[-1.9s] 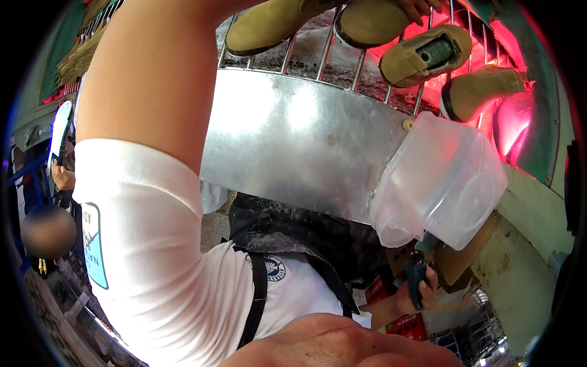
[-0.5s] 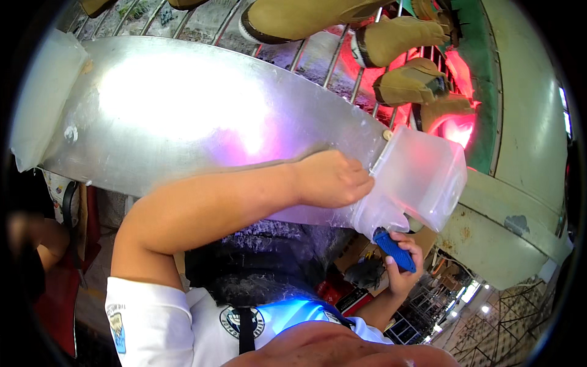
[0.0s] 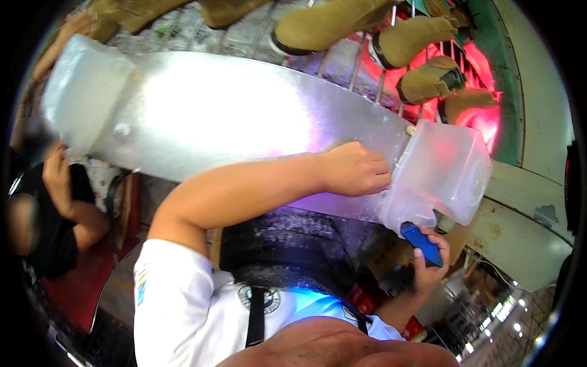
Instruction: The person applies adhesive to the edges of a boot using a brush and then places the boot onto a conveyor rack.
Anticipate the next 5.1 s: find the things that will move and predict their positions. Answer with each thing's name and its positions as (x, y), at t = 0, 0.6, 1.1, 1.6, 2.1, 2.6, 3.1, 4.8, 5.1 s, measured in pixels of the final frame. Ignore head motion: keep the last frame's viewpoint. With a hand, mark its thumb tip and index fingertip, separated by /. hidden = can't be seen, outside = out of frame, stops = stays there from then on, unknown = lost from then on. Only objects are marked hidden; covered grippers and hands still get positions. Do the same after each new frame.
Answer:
blue-green glue brush: (422, 244) (420, 241) (420, 239) (423, 231) (422, 225) (424, 237) (426, 222) stops
tan suede boot with white underside: hidden outside outside (234, 10) (311, 91) (245, 118) (236, 135) (236, 140) (221, 137)
left hand: (381, 186)/(376, 179) outside outside unknown
right hand: (416, 250)/(431, 239) (415, 241)/(430, 235) (422, 246)/(424, 238) (423, 230)/(429, 222) (415, 223)/(420, 214) (420, 238)/(427, 227) (426, 224)/(451, 216) (310, 180)/(337, 150) (321, 250)/(339, 228)

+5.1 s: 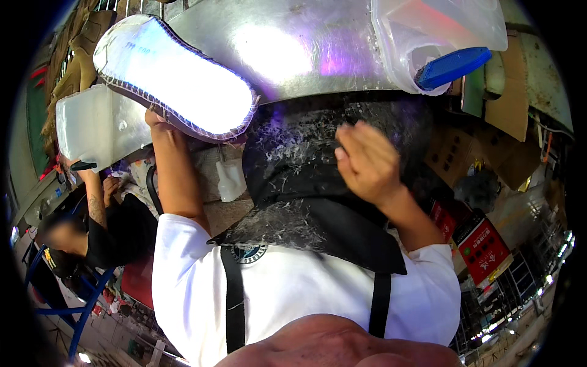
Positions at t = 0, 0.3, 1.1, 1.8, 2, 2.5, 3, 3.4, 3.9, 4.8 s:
blue-green glue brush: (453, 68) (453, 68) (454, 82) (451, 80) (449, 82) (404, 124) (326, 165) (336, 96) (345, 85) (345, 68)
tan suede boot with white underside: (176, 81) (133, 118) outside (180, 40) (180, 61) (253, 108) (254, 107) (254, 101) stops
left hand: (156, 108)/(166, 63) (137, 117)/(134, 70) (230, 55)/outside (238, 68)/(225, 13) (221, 58)/(201, 5) (250, 125)/(218, 125) (268, 125)/(227, 143) (266, 135)/(230, 145) (264, 150)/(235, 152) (264, 143)/(231, 149)
right hand: (332, 150)/(343, 115) (236, 121)/(244, 94) (443, 91)/(453, 68) (447, 85)/(446, 66) (453, 85)/(448, 70) (433, 116)/(412, 103) (345, 173)/(326, 139) (336, 109)/(336, 80) (338, 92)/(344, 70) (342, 78)/(348, 65)

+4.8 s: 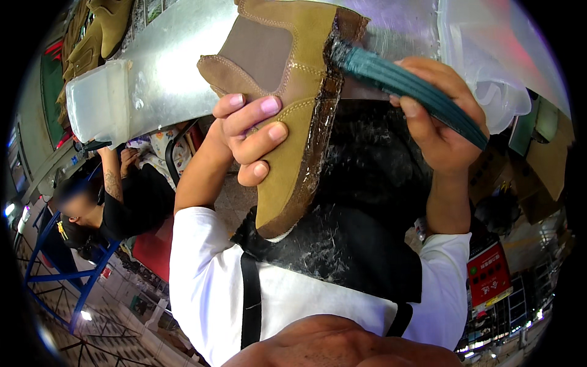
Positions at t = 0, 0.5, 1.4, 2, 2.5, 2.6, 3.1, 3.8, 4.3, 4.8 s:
blue-green glue brush: (408, 87) (389, 159) (396, 246) (406, 272) (445, 169) (444, 185) (415, 284) (442, 281) (462, 313) (489, 341)
tan suede boot with white underside: (289, 101) (292, 115) (318, 151) (333, 154) (335, 153) (337, 154) (347, 157) (363, 165) (389, 161) (443, 145)
left hand: (297, 153)/(259, 168) (301, 143)/(268, 167) (311, 139)/(314, 150) (321, 133)/(318, 161) (321, 138)/(327, 164) (322, 138)/(328, 164) (325, 132)/(342, 161) (342, 127)/(376, 155) (354, 117)/(398, 124) (395, 103)/(462, 76)
right hand: (400, 97)/(411, 84) (381, 171)/(382, 147) (387, 245)/(395, 232) (408, 263)/(415, 243) (447, 181)/(442, 146) (445, 196)/(442, 168) (419, 283)/(429, 261) (434, 288)/(450, 261) (451, 315)/(472, 292) (467, 356)/(514, 327)

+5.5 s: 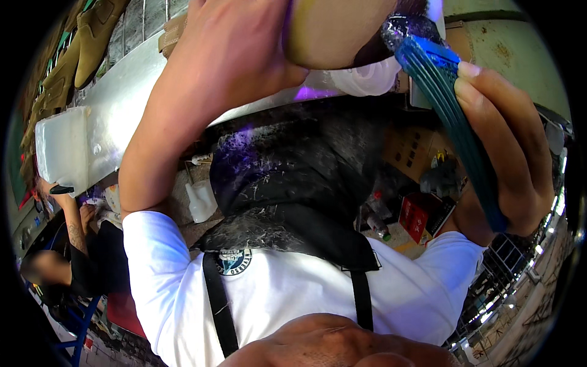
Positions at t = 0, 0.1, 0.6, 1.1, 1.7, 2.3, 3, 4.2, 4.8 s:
blue-green glue brush: (449, 115) (447, 103) (415, 61) (410, 1) outside (338, 39) (414, 88) (356, 84) (384, 152)
tan suede boot with white underside: (335, 32) (332, 25) (315, 11) (254, 15) (246, 23) (237, 36) (207, 40) (259, 122) (258, 124)
left hand: (304, 60)/outside (305, 52)/outside (292, 33)/outside (262, 47)/outside (240, 64)/outside (241, 60)/outside (221, 82)/outside (234, 141)/(239, 46) (231, 164)/(233, 53)
right hand: (457, 115)/(467, 83) (451, 103)/(458, 69) (417, 77)/(404, 34) (404, 17)/outside (400, 13)/outside (348, 44)/(331, 12) (411, 87)/(415, 78) (366, 116)/(357, 79) (384, 151)/(391, 113)

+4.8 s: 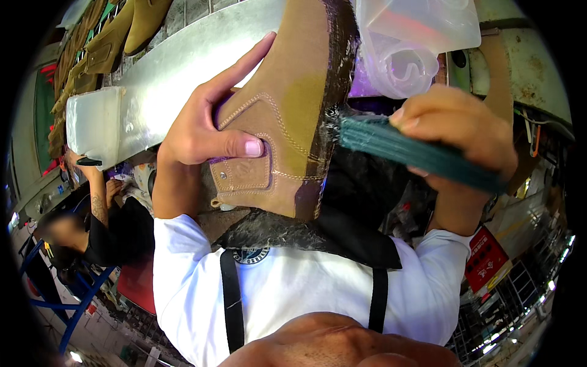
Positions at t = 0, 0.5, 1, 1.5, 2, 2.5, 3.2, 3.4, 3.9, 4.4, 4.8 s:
blue-green glue brush: (413, 152) (438, 91) (394, 168) (406, 144) (387, 187) (396, 190) (427, 185) (442, 184) (510, 164) (516, 169) (493, 150)
tan suede boot with white underside: (289, 115) (292, 121) (291, 120) (296, 121) (292, 117) (287, 120) (283, 113) (279, 101) (253, 93) (235, 116) (233, 123)
left hand: (259, 150)/(269, 44) (263, 161)/(273, 54) (275, 145)/(265, 40) (282, 136)/(272, 44) (282, 113)/(272, 35) (286, 92)/(275, 31) (247, 52)/(258, 35) (231, 44)/(258, 38) (196, 77)/(246, 77) (225, 132)/(274, 143) (249, 143)/(291, 153)
right hand: (412, 152)/(422, 111) (439, 102)/(440, 63) (383, 174)/(393, 144) (400, 164)/(405, 136) (383, 188)/(392, 160) (395, 193)/(396, 164) (420, 196)/(421, 152) (437, 196)/(438, 148) (506, 174)/(500, 121) (517, 175)/(503, 118) (504, 168)/(488, 122)

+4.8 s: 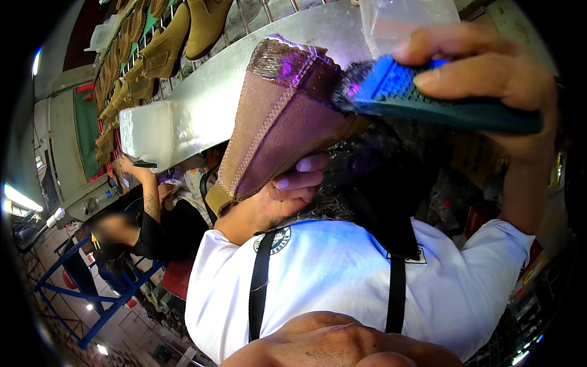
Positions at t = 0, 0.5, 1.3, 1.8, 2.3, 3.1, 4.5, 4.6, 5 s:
blue-green glue brush: (438, 99) (410, 81) (425, 95) (465, 68) (477, 93) (420, 25) (425, 51) (426, 46) (424, 46)
tan suede boot with white underside: (280, 119) (283, 119) (286, 123) (271, 126) (240, 100) (294, 76) stops
left hand: (292, 133)/(324, 138) (302, 139)/(328, 143) (311, 138)/(346, 141) (286, 144)/(322, 148) (283, 61)/(257, 38) (276, 64)/(278, 65) (280, 69)/(285, 72) stops
right hand: (453, 109)/(428, 82) (411, 90)/(389, 76) (431, 103)/(413, 92) (467, 78)/(466, 50) (482, 102)/(475, 76) (421, 38)/(412, 3) (428, 71)/(412, 29) (429, 63)/(415, 23) (418, 58)/(414, 17)

